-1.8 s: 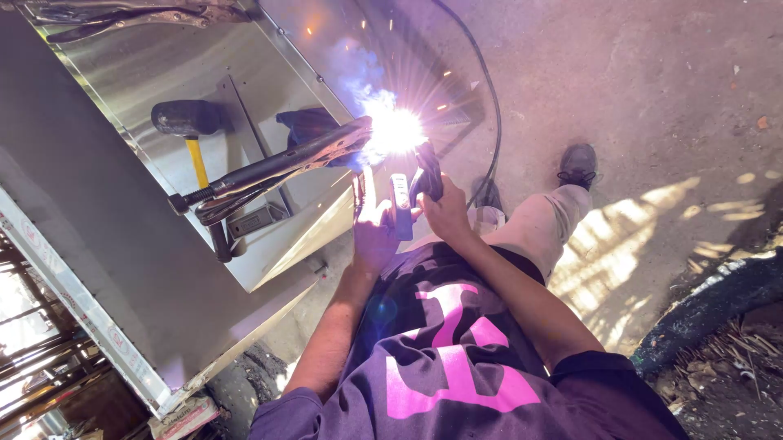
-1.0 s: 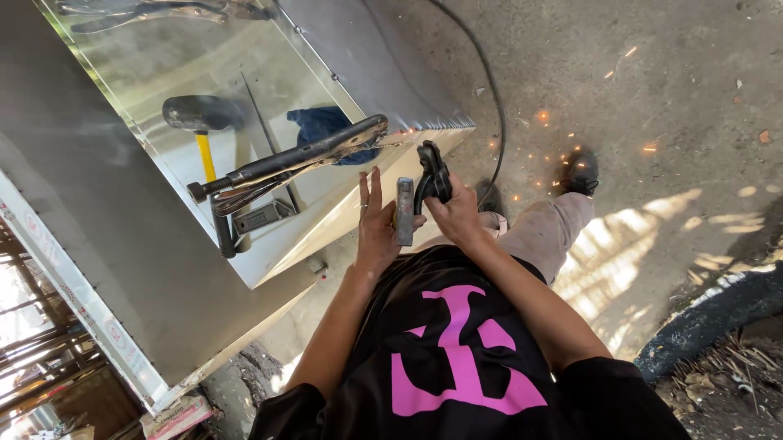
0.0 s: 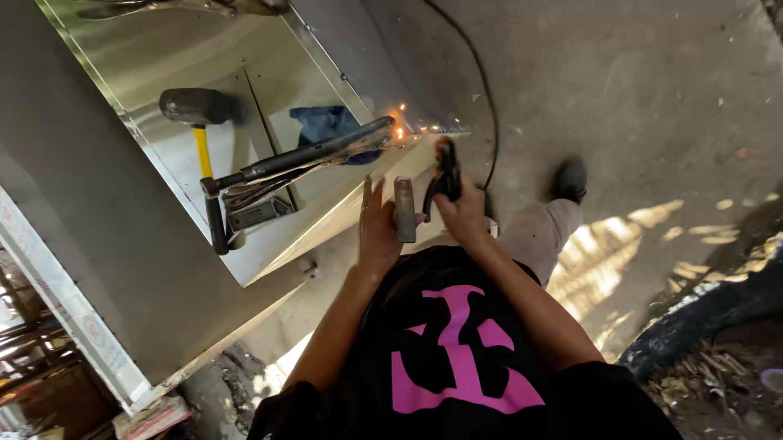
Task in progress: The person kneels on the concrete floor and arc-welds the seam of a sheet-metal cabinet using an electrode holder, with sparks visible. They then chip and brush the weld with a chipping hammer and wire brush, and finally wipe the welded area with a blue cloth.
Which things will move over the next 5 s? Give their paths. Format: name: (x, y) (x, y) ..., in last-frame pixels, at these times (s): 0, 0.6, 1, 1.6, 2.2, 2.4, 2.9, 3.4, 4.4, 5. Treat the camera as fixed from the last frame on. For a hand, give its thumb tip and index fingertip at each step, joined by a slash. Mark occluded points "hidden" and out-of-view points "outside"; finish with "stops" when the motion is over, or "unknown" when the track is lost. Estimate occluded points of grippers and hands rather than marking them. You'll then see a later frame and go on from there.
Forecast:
black electrode holder with cable: (447, 172) (565, 144) (603, 138) (580, 161) (471, 212) (465, 208) outside outside hidden hidden
chipping hammer with worn yellow handle: (404, 211) (431, 176) (435, 159) (440, 157) (426, 217) (413, 219) (388, 284) (304, 198) (305, 166) (305, 166)
blue cloth: (330, 130) (330, 130) (330, 130) (330, 130) (330, 130) (330, 130) (330, 130) (330, 130) (344, 139) (362, 190)
left hand: (425, 217)/(402, 209) (442, 189)/(424, 176) (453, 167)/(437, 165) (453, 163)/(441, 163) (451, 173)/(439, 172) (440, 177)/(430, 171) (399, 241)/(393, 240) (300, 162)/(284, 162) (345, 147)/(335, 163) (356, 235)/(344, 235)
right hand: (438, 191)/(442, 180) (546, 161)/(551, 164) (575, 155)/(581, 157) (574, 154)/(583, 158) (536, 175)/(538, 186) (538, 172)/(542, 181) outside outside unknown

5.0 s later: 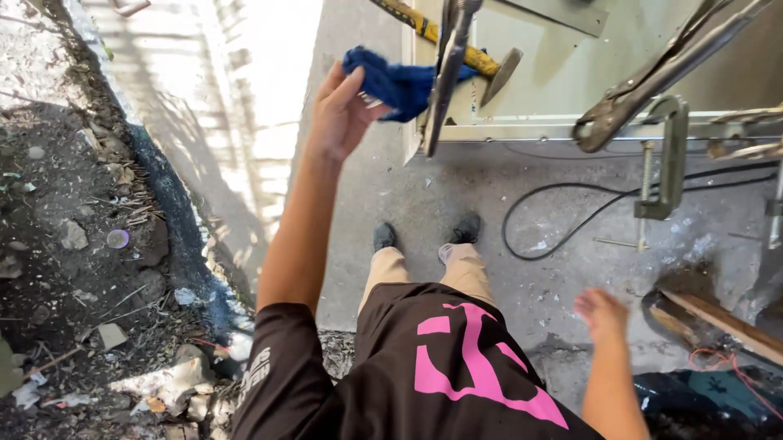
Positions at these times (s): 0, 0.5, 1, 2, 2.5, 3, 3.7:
blue cloth: (398, 86) outside (426, 213) (670, 399) outside outside outside
left hand: (359, 66)/(367, 52) outside (421, 203)/(420, 198) (673, 389)/(698, 373) outside outside outside
right hand: (593, 287)/(593, 285) (477, 245)/(474, 236) (439, 211)/(441, 202) (733, 424)/(724, 415) outside outside outside

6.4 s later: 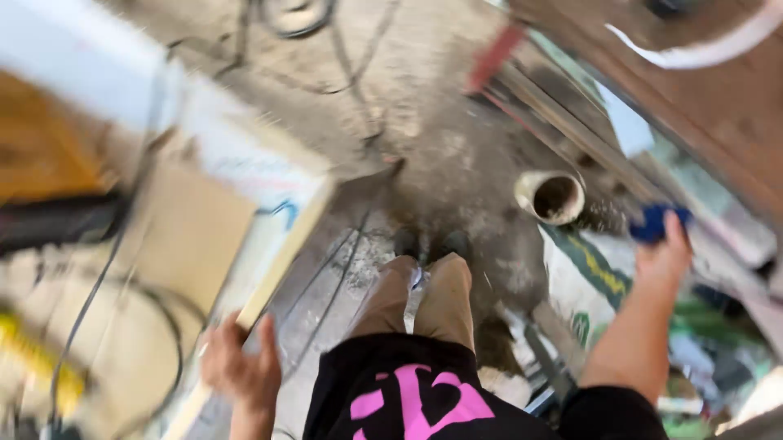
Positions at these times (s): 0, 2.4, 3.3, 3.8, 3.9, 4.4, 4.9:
blue cloth: (657, 224) hidden outside outside outside outside outside
left hand: (268, 316)/(240, 314) outside outside outside outside outside outside
right hand: (669, 208)/(674, 201) outside outside outside outside outside outside

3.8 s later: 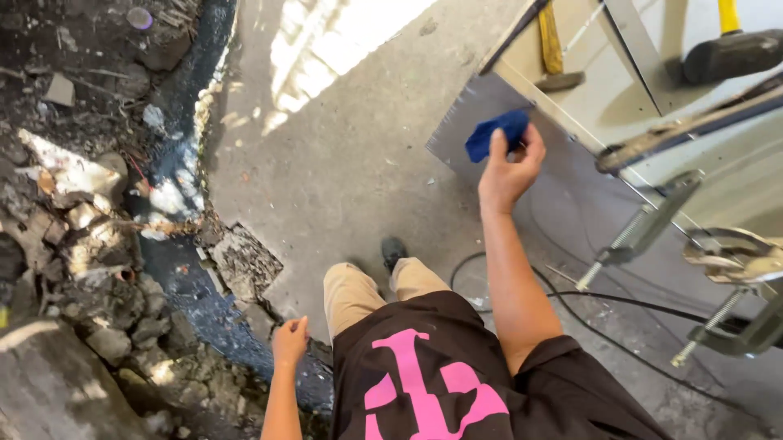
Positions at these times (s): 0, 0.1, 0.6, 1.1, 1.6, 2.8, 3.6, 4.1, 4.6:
blue cloth: (497, 134) (495, 110) (473, 68) (452, 57) (431, 46) (402, 149) (429, 89) (424, 112) (423, 135)
left hand: (307, 318)/(305, 323) (285, 299)/(284, 307) (265, 90)/(257, 100) (357, 74)/(356, 77) outside (536, 58)/(537, 43) (537, 45)/(536, 27) (568, 3)/outside unknown
right hand: (499, 136)/(525, 127) (505, 110)/(522, 108) (477, 59)/(493, 85) (390, 92)/(412, 118) (441, 46)/(454, 80) (404, 153)/(406, 161) (423, 81)/(439, 99) (424, 98)/(426, 115) (422, 137)/(420, 146)

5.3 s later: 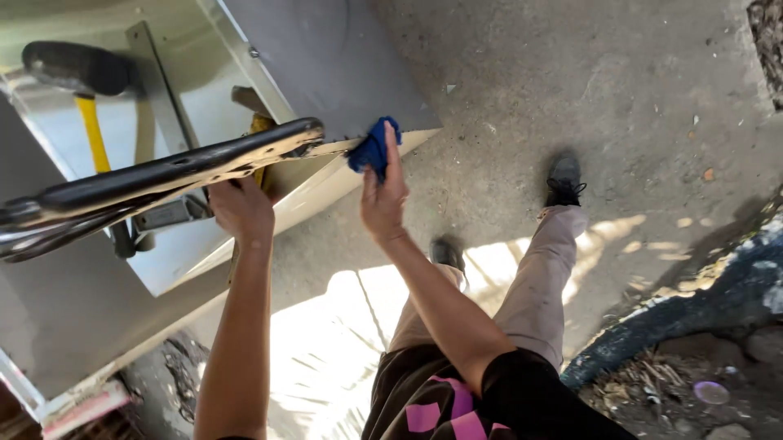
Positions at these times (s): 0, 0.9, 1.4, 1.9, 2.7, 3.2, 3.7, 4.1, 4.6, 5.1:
chipping hammer with worn yellow handle: (257, 134) (257, 134) (257, 134) (257, 134) (257, 134) (257, 134) (249, 206) (240, 207) (205, 223) (202, 225)
blue cloth: (373, 148) (453, 110) (437, 194) (378, 154) (361, 168) (325, 105) outside outside (340, 245) (161, 207)
left hand: (237, 167)/(228, 167) (229, 166)/(227, 176) (229, 177)/(231, 187) (220, 180)/(224, 192) (217, 180)/(220, 190) (213, 181)/(216, 192) (209, 169)/(213, 185) (219, 172)/(211, 190) (181, 188)/(170, 206) outside
right hand: (371, 164)/(395, 129) (448, 117)/(440, 90) (435, 200)/(445, 172) (365, 159)/(373, 146) (346, 168)/(353, 158) (309, 85)/(297, 84) outside outside (310, 243)/(315, 211) (36, 318)/outside

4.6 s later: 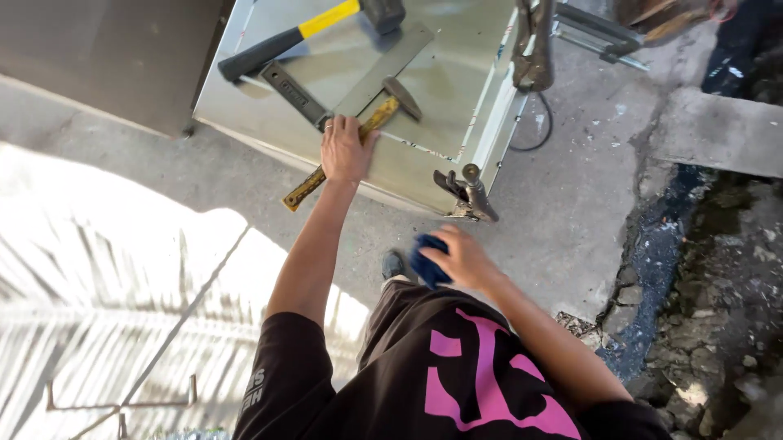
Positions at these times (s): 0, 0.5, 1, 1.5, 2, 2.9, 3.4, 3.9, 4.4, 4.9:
blue cloth: (429, 259) (400, 156) stops
steel locking pliers: (469, 194) (469, 194) (456, 182) (452, 193) (650, 119) (584, 85) (494, 143) (485, 162) (481, 167) (490, 161)
left hand: (378, 134)/(359, 130) (422, 175)/(419, 157) (451, 176)/(451, 159) (404, 164)/(424, 158) (479, 53)/(475, 55) (490, 219)/(487, 209) (483, 167)/(474, 163) (464, 170)/(457, 166) (433, 203)/(425, 210) (389, 173)/(380, 176)
right hand: (428, 247)/(435, 232) (476, 230)/(481, 207) (451, 201)/(452, 190) (462, 210)/(454, 202) (635, 121)/(614, 77) (566, 103)/(536, 53) (484, 166)/(436, 130) (472, 179)/(432, 133) (452, 154)/(448, 156) (502, 155)/(480, 129)

